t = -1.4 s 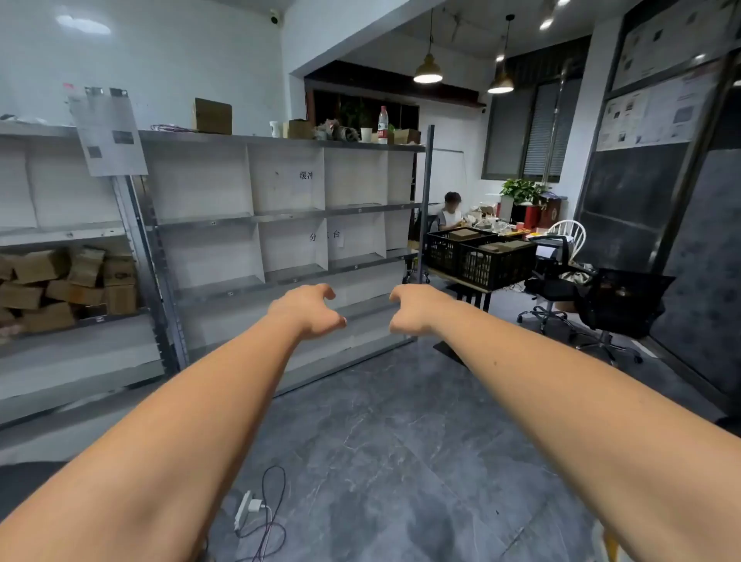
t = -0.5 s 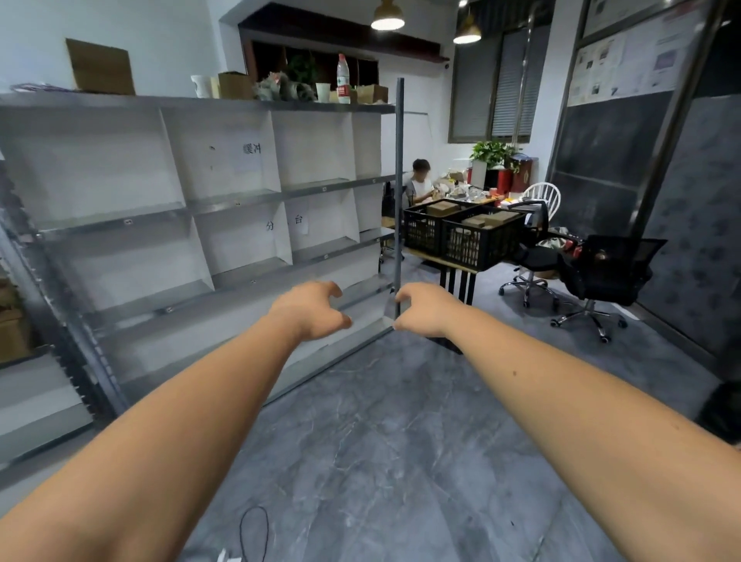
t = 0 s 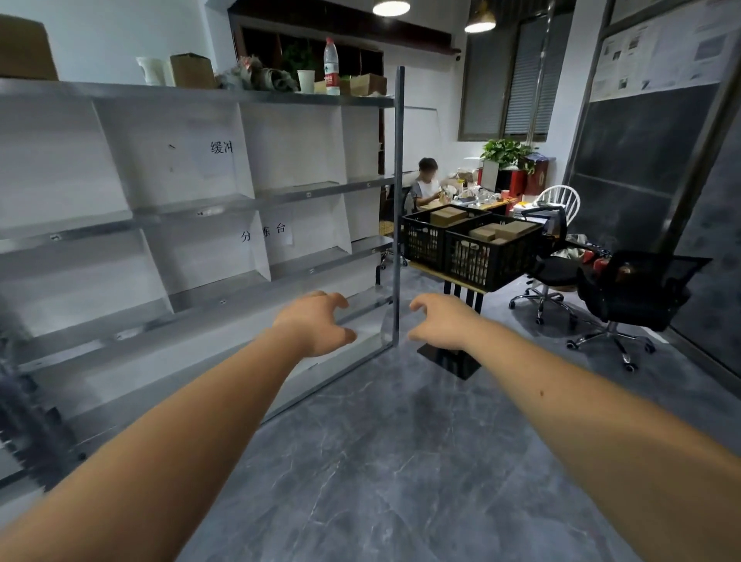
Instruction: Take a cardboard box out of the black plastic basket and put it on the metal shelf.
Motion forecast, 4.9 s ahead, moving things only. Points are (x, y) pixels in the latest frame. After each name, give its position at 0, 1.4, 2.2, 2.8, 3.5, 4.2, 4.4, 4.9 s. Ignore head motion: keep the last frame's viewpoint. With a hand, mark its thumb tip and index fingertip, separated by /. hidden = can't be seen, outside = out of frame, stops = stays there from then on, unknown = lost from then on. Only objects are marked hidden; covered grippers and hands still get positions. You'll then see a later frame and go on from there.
long cardboard box with red-printed tape: hidden (497, 243) (497, 243) (497, 243) (497, 243) (495, 243) (493, 240) (492, 228)
left hand: (356, 332)/(347, 301) (409, 244)/(411, 234) (455, 227)/(456, 220) (466, 229)/(469, 226) (484, 235)/(486, 235) (483, 242)/(489, 244) (481, 240)/(488, 242) (485, 222)/(488, 224)
right hand: (410, 335)/(408, 305) (419, 248)/(426, 234) (465, 235)/(473, 227) (476, 232)/(484, 229) (489, 243)/(497, 241) (489, 243)/(500, 243) (489, 240)/(499, 238) (492, 227)/(503, 226)

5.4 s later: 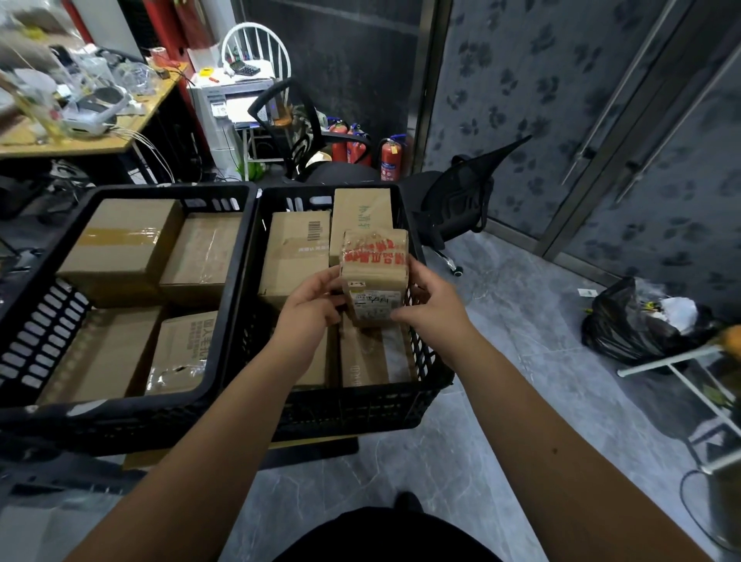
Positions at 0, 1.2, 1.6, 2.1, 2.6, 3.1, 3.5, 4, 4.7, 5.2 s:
long cardboard box with red-printed tape: (375, 276) (354, 265) (329, 263) (253, 266) (157, 316) outside hidden hidden hidden hidden
left hand: (330, 321)/(345, 276) (316, 300)/(314, 245) (300, 297)/(275, 245) (231, 307)/(199, 270) (138, 380)/(52, 361) outside unknown
right hand: (395, 319)/(401, 255) (369, 313)/(383, 239) (354, 318)/(355, 236) (288, 320)/(275, 227) (228, 356)/(163, 262) outside unknown

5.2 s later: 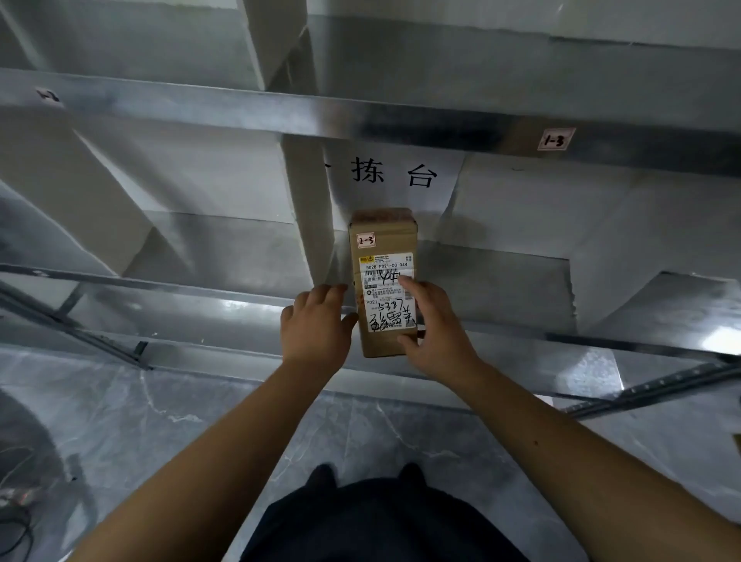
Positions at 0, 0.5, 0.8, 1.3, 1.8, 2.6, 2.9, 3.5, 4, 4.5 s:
long cardboard box with red-printed tape: (386, 284) (373, 266) (373, 259) (371, 238) (372, 231) stops
left hand: (356, 310)/(344, 284) (342, 290)/(344, 267) (342, 297)/(341, 265) (351, 296)/(346, 252) (356, 299)/(342, 253) (429, 374)/(424, 324) (559, 438)/(564, 375) outside (651, 459)/(645, 392) (398, 364)/(376, 315)
right hand: (399, 338)/(401, 276) (387, 314)/(393, 262) (381, 304)/(387, 260) (380, 285)/(386, 241) (389, 290)/(385, 241) (449, 386)/(473, 343) (561, 445)/(600, 398) outside (685, 490)/(704, 427) (423, 369)/(428, 310)

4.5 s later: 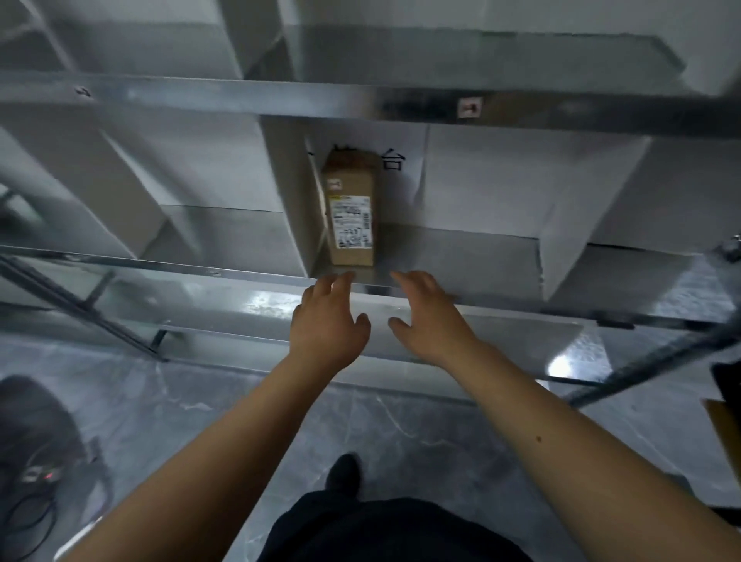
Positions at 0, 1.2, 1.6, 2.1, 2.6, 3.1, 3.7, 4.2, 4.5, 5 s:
left hand: (366, 313)/(348, 273) (454, 351)/(455, 311) outside outside outside outside outside outside outside outside
right hand: (388, 318)/(394, 270) (472, 367)/(499, 335) outside outside outside outside outside outside unknown

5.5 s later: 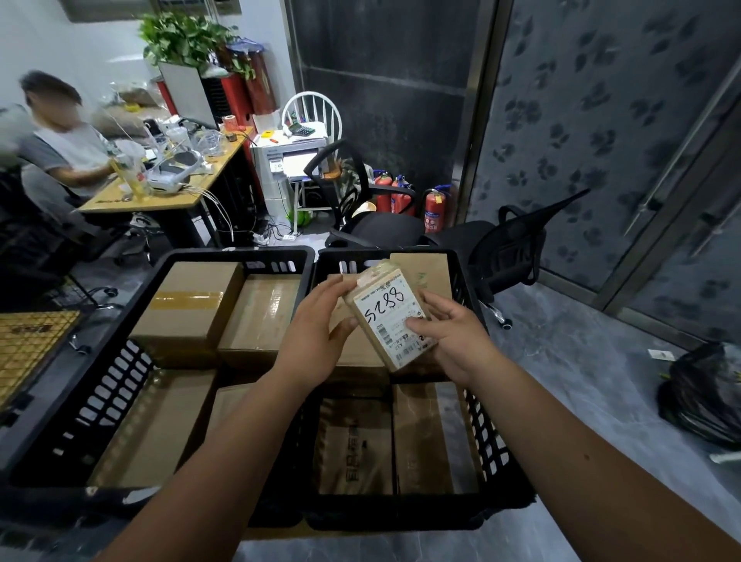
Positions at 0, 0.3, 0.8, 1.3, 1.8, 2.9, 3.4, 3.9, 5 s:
small cardboard box with label marked 8825: (389, 315) (394, 302) (388, 307) (379, 301) (374, 307) (178, 465) hidden hidden hidden
left hand: (354, 321)/(353, 280) (367, 332)/(351, 296) (366, 350)/(348, 308) (380, 356)/(350, 291) (345, 340)/(340, 305) (162, 545)/(24, 536) unknown
right hand: (404, 327)/(409, 292) (405, 311)/(418, 299) (393, 307)/(413, 267) (390, 334)/(416, 266) (395, 337)/(390, 280) (239, 474)/(177, 406) unknown

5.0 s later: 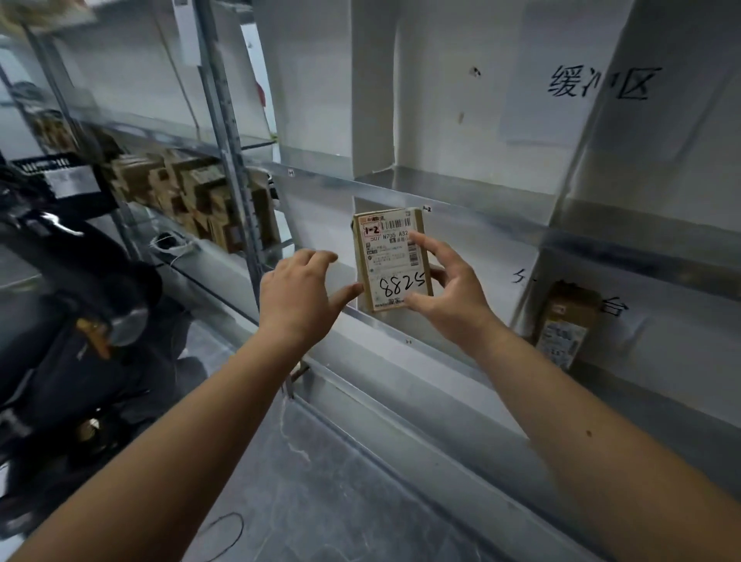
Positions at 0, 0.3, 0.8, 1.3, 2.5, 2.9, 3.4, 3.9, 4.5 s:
small cardboard box with label marked 8825: (393, 260) (396, 192) (399, 157) (391, 155) (393, 152) (392, 152) (393, 152) (393, 152) hidden
left hand: (364, 280)/(332, 253) (372, 208)/(348, 187) (375, 173)/(361, 143) (365, 172)/(362, 145) (364, 179)/(363, 149) (360, 182)/(362, 153) (372, 241)/(378, 215) (450, 310)/(468, 281) outside
right hand: (404, 297)/(410, 237) (406, 221)/(411, 168) (407, 185)/(409, 131) (389, 185)/(392, 141) (390, 183)/(397, 139) (389, 187)/(397, 145) (397, 255)/(412, 235) (474, 325)/(504, 307) outside

